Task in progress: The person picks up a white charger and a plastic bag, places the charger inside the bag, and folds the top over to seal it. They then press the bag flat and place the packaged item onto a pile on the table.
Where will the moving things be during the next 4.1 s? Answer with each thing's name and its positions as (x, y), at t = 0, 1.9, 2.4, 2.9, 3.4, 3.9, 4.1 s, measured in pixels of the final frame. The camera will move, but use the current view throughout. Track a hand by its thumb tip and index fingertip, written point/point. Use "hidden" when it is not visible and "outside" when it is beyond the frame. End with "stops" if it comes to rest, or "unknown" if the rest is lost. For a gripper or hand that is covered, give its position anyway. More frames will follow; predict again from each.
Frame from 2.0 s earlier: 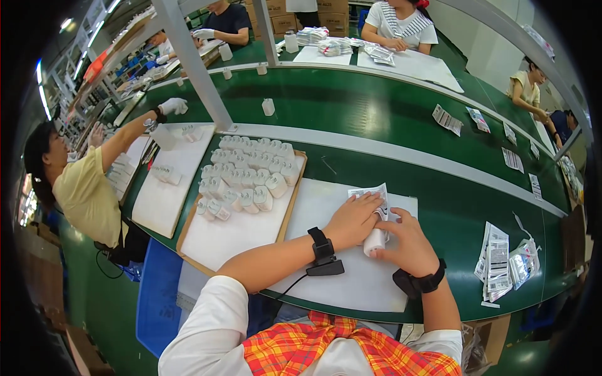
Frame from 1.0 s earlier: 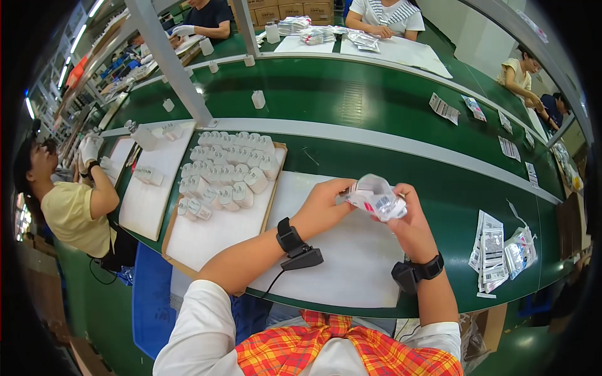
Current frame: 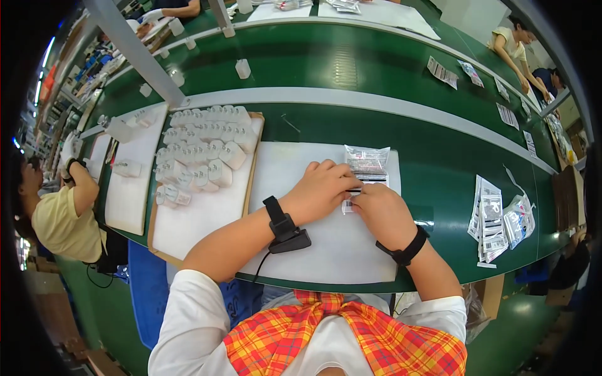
printed plastic bag: (366, 176) (377, 113) (401, 42) stops
white USB charger: (243, 69) (243, 69) (243, 69) (243, 69) (243, 69) (311, 68) (346, 81)
printed plastic bag: hidden (492, 216) (489, 234) (355, 190) (343, 186) (350, 190) (348, 191)
left hand: (342, 192)/(358, 187) (341, 207)/(345, 173) (341, 208)/(346, 179) (355, 201)/(367, 174) (353, 209)/(364, 182) stops
right hand: (359, 210)/(357, 206) (389, 131)/(396, 98) (485, 251)/(490, 239) (366, 212)/(358, 206) (384, 231)/(366, 214) (299, 73)/(309, 57) (337, 72)/(339, 64)

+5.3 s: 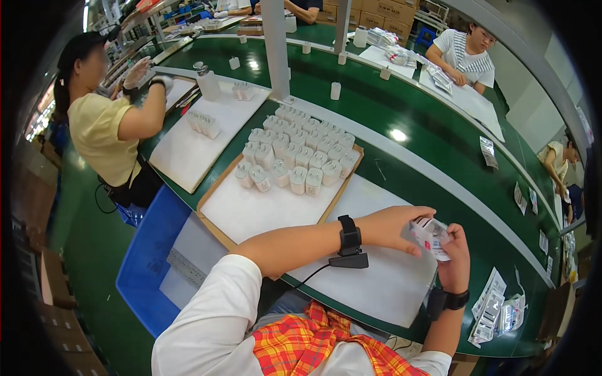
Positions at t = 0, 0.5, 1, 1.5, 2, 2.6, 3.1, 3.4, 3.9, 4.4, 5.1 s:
printed plastic bag: (429, 236) (424, 224) (417, 235) (421, 232) (423, 236) (426, 236) (463, 180) (499, 166) stops
white USB charger: (335, 91) (335, 91) (335, 91) (335, 91) (335, 91) (335, 91) (335, 91) (335, 91) (335, 91) (335, 91) (396, 120)
printed plastic bag: hidden hidden hidden hidden hidden hidden hidden (488, 313) (465, 254) (400, 228) (391, 222)
left hand: (416, 239)/(426, 220) (417, 217)/(411, 218) (395, 245)/(402, 241) (393, 250)/(407, 243) (393, 253)/(407, 243) (398, 250)/(405, 239) (386, 239)/(392, 229) (384, 238)/(391, 229) (403, 243)/(419, 229) (398, 241)/(408, 224) (399, 249)/(412, 232)
right hand: (442, 240)/(445, 227) (427, 239)/(420, 240) (418, 262)/(413, 254) (399, 261)/(399, 257) (471, 346)/(474, 346) (428, 250)/(442, 225) (461, 198)/(476, 175) (490, 308)/(494, 300) (466, 265)/(466, 264) (401, 270)/(391, 253) (393, 119)/(406, 113)

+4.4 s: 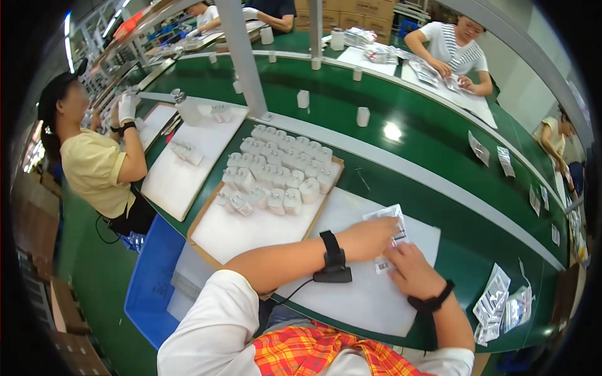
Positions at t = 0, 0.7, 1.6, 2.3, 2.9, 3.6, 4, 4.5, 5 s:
white USB charger: (362, 117) (375, 120) (401, 243) hidden hidden hidden hidden hidden hidden
printed plastic bag: (388, 235) (378, 226) (389, 226) (411, 229) (421, 227) (410, 240) (409, 243) (407, 242) (421, 202)
left hand: (387, 248)/(397, 229) (390, 256)/(402, 238) (384, 241)/(396, 218) (400, 229)/(398, 218) (391, 234)/(399, 231) (384, 250)/(395, 246) (387, 257)/(398, 251) (384, 257)/(391, 242) (390, 256)/(401, 233)
right hand: (392, 277)/(380, 261) (373, 121)/(387, 112) (389, 252)/(404, 234) (426, 250)/(432, 235) (434, 241)/(427, 234) (391, 262)/(389, 259) (478, 363)/(479, 361) (419, 269)/(435, 238) (430, 209)/(437, 178)

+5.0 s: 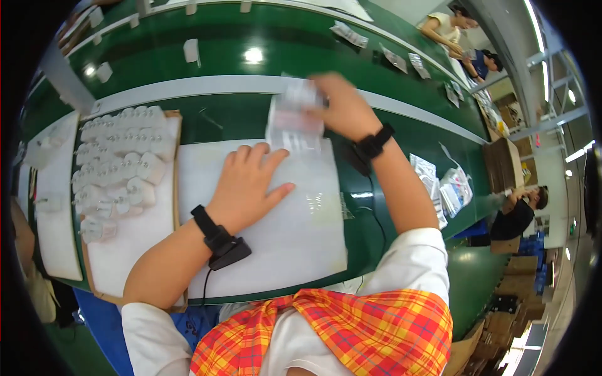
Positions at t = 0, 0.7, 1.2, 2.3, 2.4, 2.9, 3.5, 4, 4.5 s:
printed plastic bag: (295, 116) (390, 60) stops
white USB charger: (191, 51) (191, 51) (191, 51) (268, 121) (292, 165) (288, 206) (287, 206) (285, 207) hidden
printed plastic bag: hidden (419, 189) (273, 174) (288, 176) (281, 176) (272, 168) (273, 170) (278, 167) (305, 151)
left hand: (284, 192)/(283, 161) (272, 187)/(278, 159) (278, 182)/(282, 159) (275, 191)/(283, 174) (275, 189)/(284, 167) (284, 196)/(285, 160) (265, 183)/(275, 155) (285, 177)/(281, 164) (275, 165)/(282, 160)
right hand: (311, 120)/(309, 81) (410, 200)/(412, 188) (288, 216)/(273, 213) (296, 132)/(287, 99) (302, 177)/(302, 135) (290, 208)/(300, 187) (298, 203)/(303, 194) (305, 190)/(302, 175) (325, 166)/(319, 157)

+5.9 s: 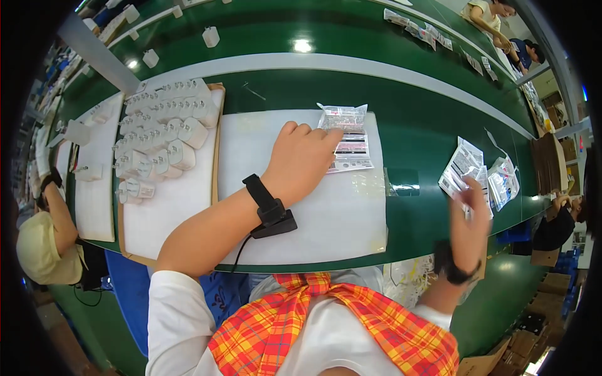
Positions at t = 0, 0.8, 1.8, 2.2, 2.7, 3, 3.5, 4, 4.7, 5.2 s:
printed plastic bag: (345, 138) (380, 30) (411, 39) stops
white USB charger: (211, 37) (211, 37) (211, 37) (211, 37) (257, 32) (348, 100) (339, 175) (335, 165) (329, 152) hidden
printed plastic bag: hidden hidden (324, 142) (332, 146) (323, 146) (323, 145) (313, 140) (312, 141) (335, 130) (339, 141)
left hand: (326, 160)/(324, 149) (333, 168)/(335, 132) (321, 161)/(316, 127) (322, 165)/(322, 131) (316, 165)/(318, 140) (314, 152)/(326, 128) (320, 152)/(328, 124) (301, 151)/(318, 119) (317, 120)/(325, 126) (314, 156)/(328, 153)
right hand: (457, 198)/(465, 179) (437, 90)/(445, 69) (347, 196)/(330, 183) (324, 98)/(317, 91) (271, 29)/(263, 29) (372, 117)/(360, 95) (335, 191)/(334, 156) (338, 163)/(337, 148) (345, 141)/(339, 147) (360, 167)/(348, 165)

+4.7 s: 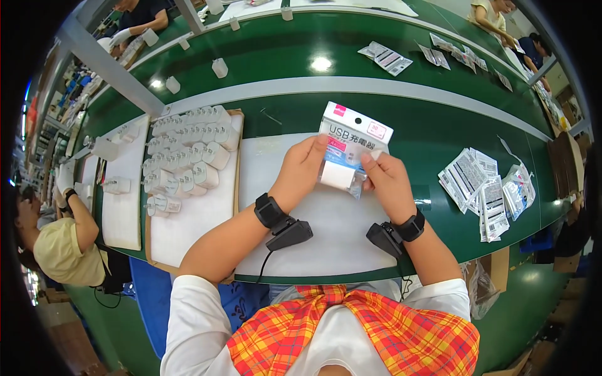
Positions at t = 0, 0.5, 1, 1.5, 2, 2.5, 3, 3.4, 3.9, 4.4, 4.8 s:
printed plastic bag: (350, 150) (353, 162) (358, 157) (356, 161) (360, 161) (364, 104) (392, 34) stops
white USB charger: (219, 68) (219, 68) (219, 68) (219, 68) (219, 68) (219, 68) (219, 68) (219, 68) (219, 68) (265, 62) (330, 157)
printed plastic bag: hidden hidden hidden hidden hidden hidden (464, 180) (341, 176) (343, 172) (343, 174) (338, 169)
left hand: (331, 143)/(339, 148) (331, 176)/(343, 173) (332, 180)/(347, 172) (338, 187)/(350, 173) (344, 187)/(342, 169) (351, 188)/(347, 152) (338, 183)/(340, 152) (342, 172)/(348, 138) (337, 187)/(341, 158) (337, 192)/(346, 161) (341, 179)/(348, 151)
right hand: (358, 161)/(353, 167) (373, 186)/(362, 184) (347, 192)/(345, 190) (492, 254)/(492, 255) (389, 164)/(398, 134) (370, 103)/(368, 69) (458, 188)/(464, 183) (343, 180)/(334, 173) (380, 246)/(362, 226) (275, 71)/(278, 54) (362, 179)/(364, 140)

